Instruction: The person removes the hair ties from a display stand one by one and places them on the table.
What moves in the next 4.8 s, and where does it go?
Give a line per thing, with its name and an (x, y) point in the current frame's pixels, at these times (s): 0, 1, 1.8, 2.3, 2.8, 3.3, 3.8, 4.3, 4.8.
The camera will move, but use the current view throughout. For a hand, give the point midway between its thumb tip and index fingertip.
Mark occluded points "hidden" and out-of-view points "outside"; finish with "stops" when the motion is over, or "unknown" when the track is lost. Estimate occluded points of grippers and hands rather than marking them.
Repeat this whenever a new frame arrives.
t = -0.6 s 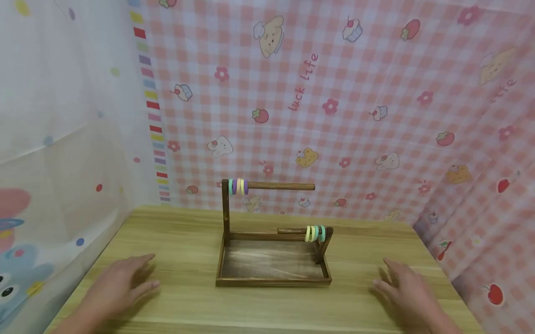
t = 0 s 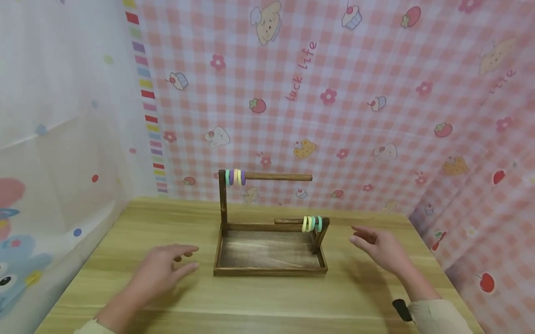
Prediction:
yellow hair tie: (304, 224) (304, 224) (304, 224) (304, 224) (304, 222) (299, 222) (289, 222) (282, 222) (276, 222)
left hand: (201, 252) (283, 237) (300, 230) (304, 227) (305, 225) (299, 226) (287, 225) (279, 225) (272, 224)
right hand: (345, 228) (325, 213) (322, 216) stops

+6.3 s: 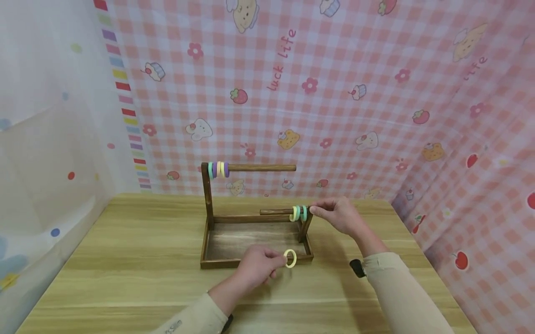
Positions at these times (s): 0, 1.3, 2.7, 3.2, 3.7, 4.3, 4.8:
yellow hair tie: (289, 258) (300, 277) (308, 274) stops
left hand: (285, 256) (294, 273) (301, 289) (300, 265) (288, 222) (293, 219) (297, 218)

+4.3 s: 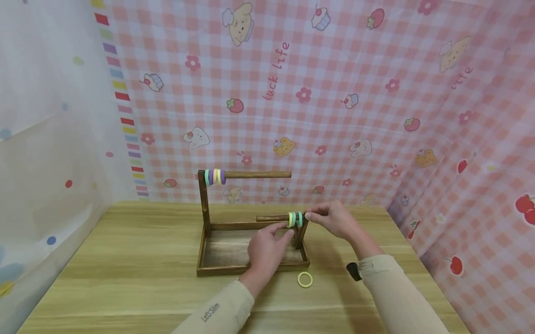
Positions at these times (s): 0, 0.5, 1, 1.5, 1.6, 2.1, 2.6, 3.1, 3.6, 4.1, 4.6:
yellow hair tie: (290, 220) (292, 220) (293, 219) (288, 219) (287, 219) (281, 220) (275, 220) (268, 220) (263, 221) (260, 221) (256, 219)
left hand: (289, 225) (293, 223) (293, 222) (287, 222) (286, 222) (280, 223) (275, 223) (267, 223) (260, 223) (256, 222) (253, 220)

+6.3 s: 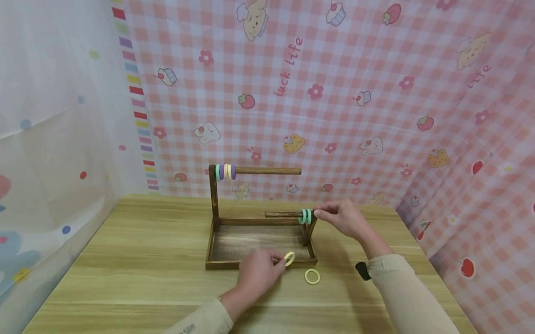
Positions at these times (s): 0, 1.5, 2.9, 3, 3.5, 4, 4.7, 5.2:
yellow hair tie: (288, 259) (297, 278) stops
left hand: (284, 257) (289, 272) (292, 272) (294, 270) (292, 246) (291, 231) (301, 223) (303, 220)

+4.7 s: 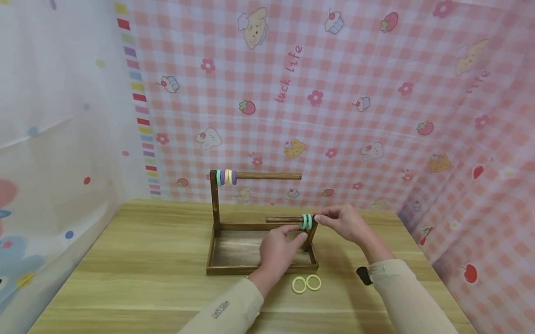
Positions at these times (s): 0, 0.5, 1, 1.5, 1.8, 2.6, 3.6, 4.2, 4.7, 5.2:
mint green hair tie: (304, 222) (304, 222) (306, 221) (307, 221) (307, 221) (309, 221) (288, 221) (273, 221) (269, 221) (266, 220)
left hand: (301, 227) (303, 224) (306, 224) (306, 224) (307, 224) (308, 224) (287, 224) (274, 224) (269, 224) (265, 224)

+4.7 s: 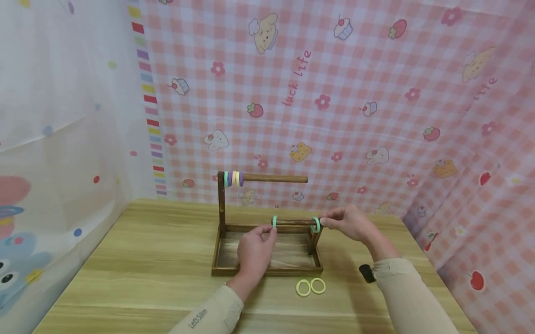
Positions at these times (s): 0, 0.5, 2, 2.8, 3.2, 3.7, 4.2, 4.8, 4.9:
mint green hair tie: (274, 223) (271, 222) (265, 230) (291, 271) (293, 289) (291, 293) (287, 289) stops
left hand: (274, 226) (271, 226) (263, 234) (286, 272) (290, 288) (288, 291) (284, 288) stops

